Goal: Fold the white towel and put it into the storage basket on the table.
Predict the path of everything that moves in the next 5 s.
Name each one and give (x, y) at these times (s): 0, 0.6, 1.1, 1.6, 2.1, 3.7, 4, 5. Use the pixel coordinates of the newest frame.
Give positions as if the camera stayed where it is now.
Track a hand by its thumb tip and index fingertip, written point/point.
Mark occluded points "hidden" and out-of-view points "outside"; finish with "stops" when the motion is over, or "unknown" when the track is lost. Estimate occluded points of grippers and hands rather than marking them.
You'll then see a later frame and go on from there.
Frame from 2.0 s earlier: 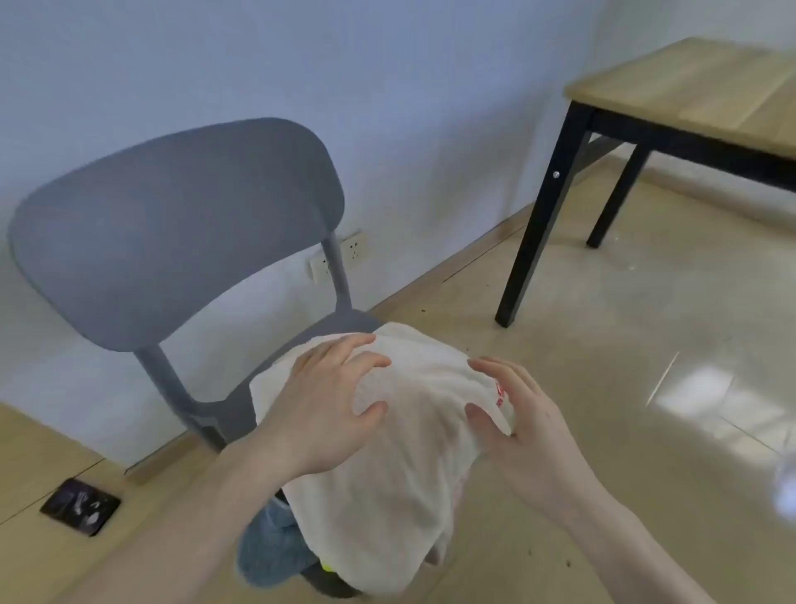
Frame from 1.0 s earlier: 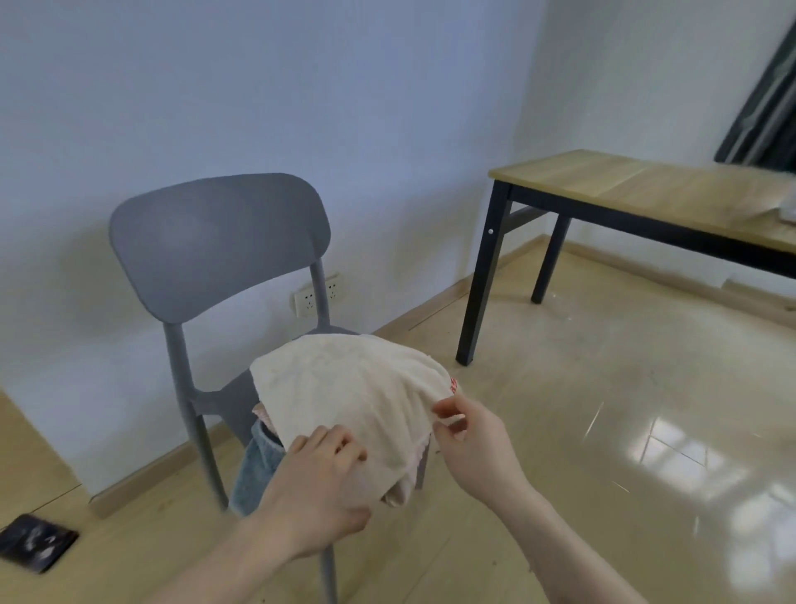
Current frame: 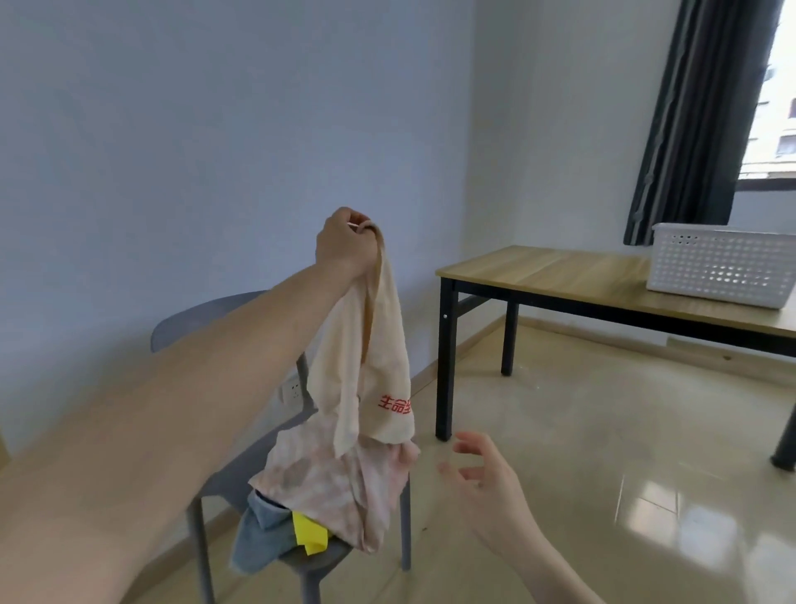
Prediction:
white towel with red lettering: (363, 355) (426, 467) (435, 479) (437, 464) (475, 469) (363, 197) (340, 207) (355, 486)
left hand: (362, 228)/(367, 223) (454, 303)/(443, 309) (440, 345)/(440, 338) (394, 340)/(423, 341) (420, 338)/(420, 311) (268, 10)/(274, 9) (240, 52)/(255, 64) (266, 423)/(266, 436)
right hand: (440, 458)/(453, 431) (507, 439)/(496, 437) (476, 436)/(469, 437) (489, 450)/(474, 451) (434, 302)/(467, 319) (469, 79)/(460, 80) (468, 124)/(475, 129) (425, 426)/(425, 435)

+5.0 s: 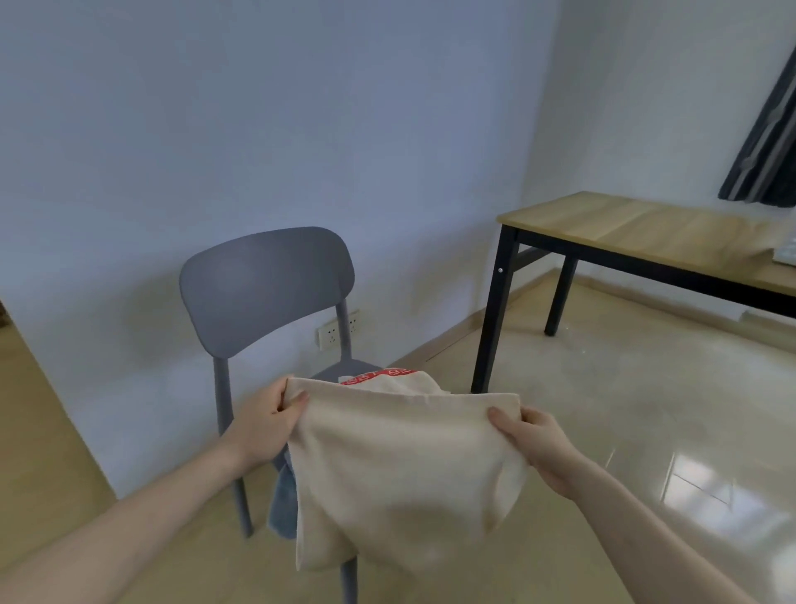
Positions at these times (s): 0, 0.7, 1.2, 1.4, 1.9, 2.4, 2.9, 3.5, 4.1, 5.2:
white towel with red lettering: (404, 467) (378, 451) (379, 449) (379, 443) (382, 444) (381, 443) (380, 453) (378, 441) (379, 434) (387, 420)
left hand: (308, 389)/(308, 404) (301, 371)/(298, 373) (312, 388)/(308, 376) (299, 362)/(313, 354) (355, 371)/(359, 380) (364, 371)/(365, 379) (361, 380)/(357, 385) (378, 364)/(383, 377) (379, 361)/(383, 342) (397, 339)/(412, 335)
right hand: (491, 410)/(487, 417) (437, 357)/(431, 364) (433, 367)/(429, 367) (436, 354)/(430, 351) (421, 370)/(408, 370) (428, 362)/(421, 360) (425, 373)/(423, 368) (423, 372)/(421, 374) (417, 362)/(414, 358) (427, 339)/(421, 341)

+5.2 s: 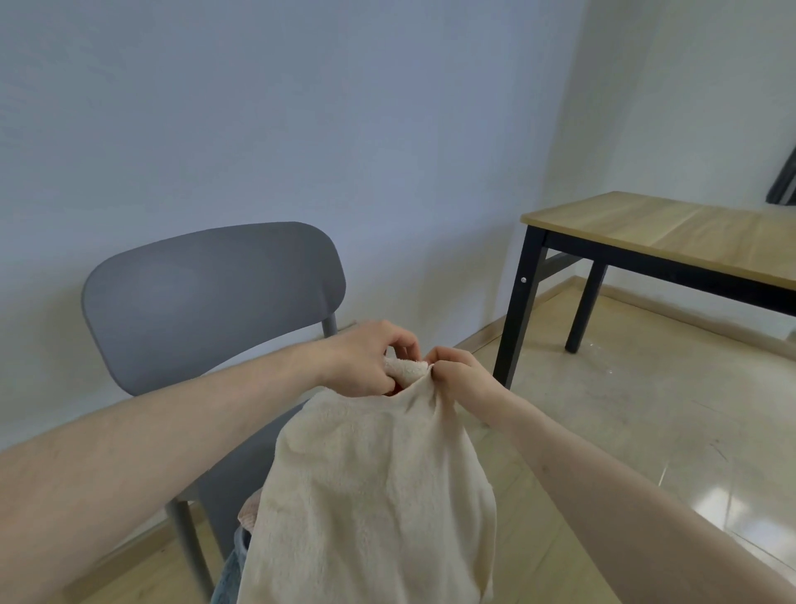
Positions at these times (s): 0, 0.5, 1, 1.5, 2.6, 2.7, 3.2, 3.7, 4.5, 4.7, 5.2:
white towel with red lettering: (376, 498) (369, 501) (382, 504) (379, 504) (377, 579) (378, 579) (373, 572) (377, 581) (407, 602) (384, 603) outside
left hand: (393, 379)/(415, 374) (375, 383)/(379, 384) (334, 413)/(330, 401) (297, 368)/(297, 369) outside/(308, 592) (336, 560)/(312, 518) (313, 525)/(303, 511) (307, 505)/(303, 486) (311, 503)/(300, 497) (319, 512)/(314, 500) (318, 509)/(331, 516)
right hand: (435, 377)/(427, 379) (431, 386)/(407, 344) (440, 388)/(455, 381) (482, 380)/(487, 378) (485, 592)/(466, 577) (485, 559)/(487, 544) (460, 532)/(471, 503) (479, 557)/(482, 526) (522, 543)/(513, 534) (465, 537)/(464, 515) (328, 551)/(307, 526)

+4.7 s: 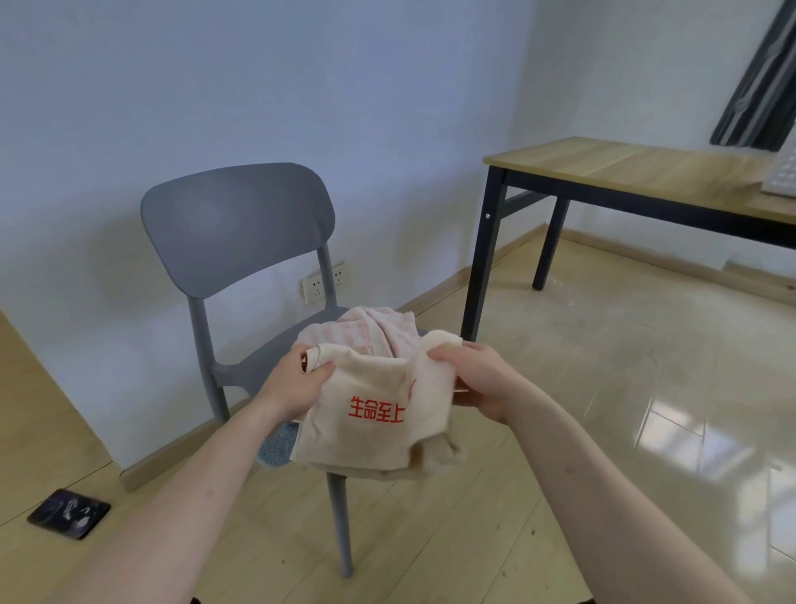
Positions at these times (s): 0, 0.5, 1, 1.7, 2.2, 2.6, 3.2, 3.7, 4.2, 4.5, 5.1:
white towel with red lettering: (379, 405) (345, 421) (342, 419) (358, 358) (361, 373) (367, 390) (365, 401) (364, 409) (418, 371) (460, 378) (633, 191)
left hand: (332, 358)/(327, 354) (332, 347)/(340, 362) (314, 378)/(313, 371) (318, 329)/(332, 316) (314, 365)/(330, 343) (346, 414)/(332, 385) (348, 437)/(333, 412) (343, 425)/(332, 388) (396, 366)/(377, 358) (457, 394)/(420, 360) (610, 217)/(577, 214)
right hand: (430, 354)/(430, 351) (341, 370)/(325, 361) (365, 392)/(340, 371) (394, 332)/(396, 318) (394, 363)/(397, 351) (403, 393)/(407, 384) (395, 417)/(405, 397) (393, 418)/(397, 386) (462, 349)/(450, 346) (489, 362)/(466, 372) (647, 231)/(632, 243)

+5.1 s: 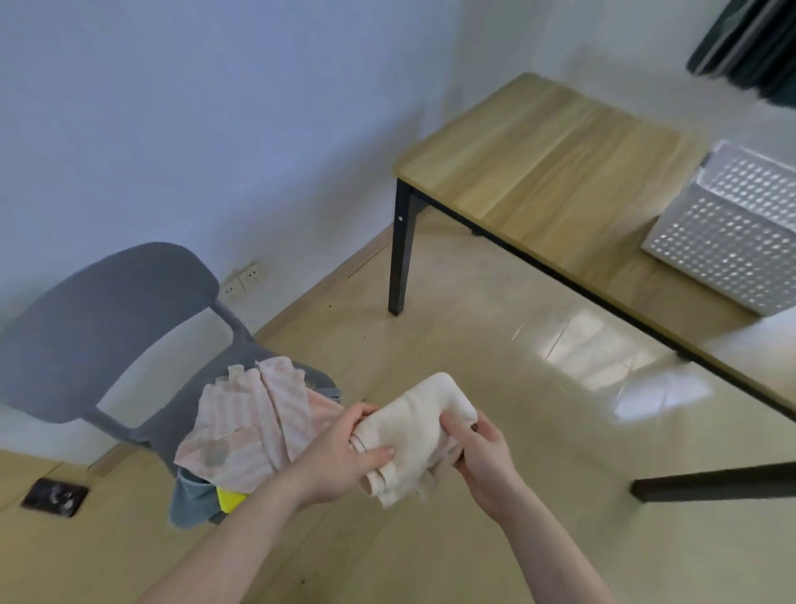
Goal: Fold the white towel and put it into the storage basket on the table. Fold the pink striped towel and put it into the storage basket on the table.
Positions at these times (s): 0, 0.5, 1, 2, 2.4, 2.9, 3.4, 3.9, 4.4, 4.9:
white towel with red lettering: (413, 433) (724, 247) outside (740, 195) (704, 202) (708, 193) outside hidden hidden hidden
left hand: (394, 450)/(385, 417) (663, 284)/(627, 269) (780, 159)/(763, 152) (717, 173)/(718, 178) (696, 167)/(694, 157) (690, 163)/(689, 152) (601, 267)/(585, 234) (303, 446)/(306, 398) (103, 472)/(130, 428) (132, 480)/(160, 450)
right hand: (444, 424)/(439, 419) (710, 261)/(695, 252) outside (719, 220)/(704, 229) (702, 201)/(695, 210) (713, 193)/(712, 203) (678, 186)/(655, 166) (425, 358)/(402, 331) (273, 409)/(260, 380) (244, 474)/(250, 439)

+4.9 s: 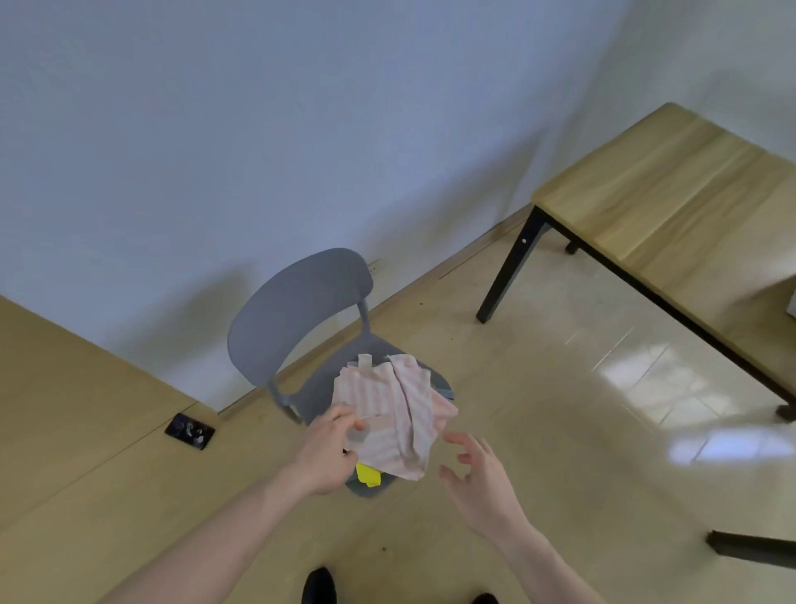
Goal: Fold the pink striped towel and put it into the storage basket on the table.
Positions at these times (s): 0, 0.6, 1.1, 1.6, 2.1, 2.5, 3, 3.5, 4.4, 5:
pink striped towel: (388, 411) (385, 419) (385, 416) (412, 430) (437, 551) (476, 578) (432, 567) (408, 561) (410, 493) (389, 474)
left hand: (348, 451)/(362, 430) (389, 384)/(387, 369) (384, 376)/(386, 375) (391, 417)/(399, 414) (393, 539)/(403, 520) (441, 558)/(449, 538) (443, 567)/(456, 573) (420, 563)/(401, 556) (344, 456)/(337, 456) (348, 490)/(346, 507)
right hand: (442, 467)/(442, 438) (418, 418)/(427, 401) (428, 409)/(425, 409) (476, 450)/(472, 454) (468, 540)/(484, 557) (458, 574)/(468, 583) outside/(444, 563) (439, 579)/(458, 585) (534, 499)/(538, 497) (461, 490)/(461, 495)

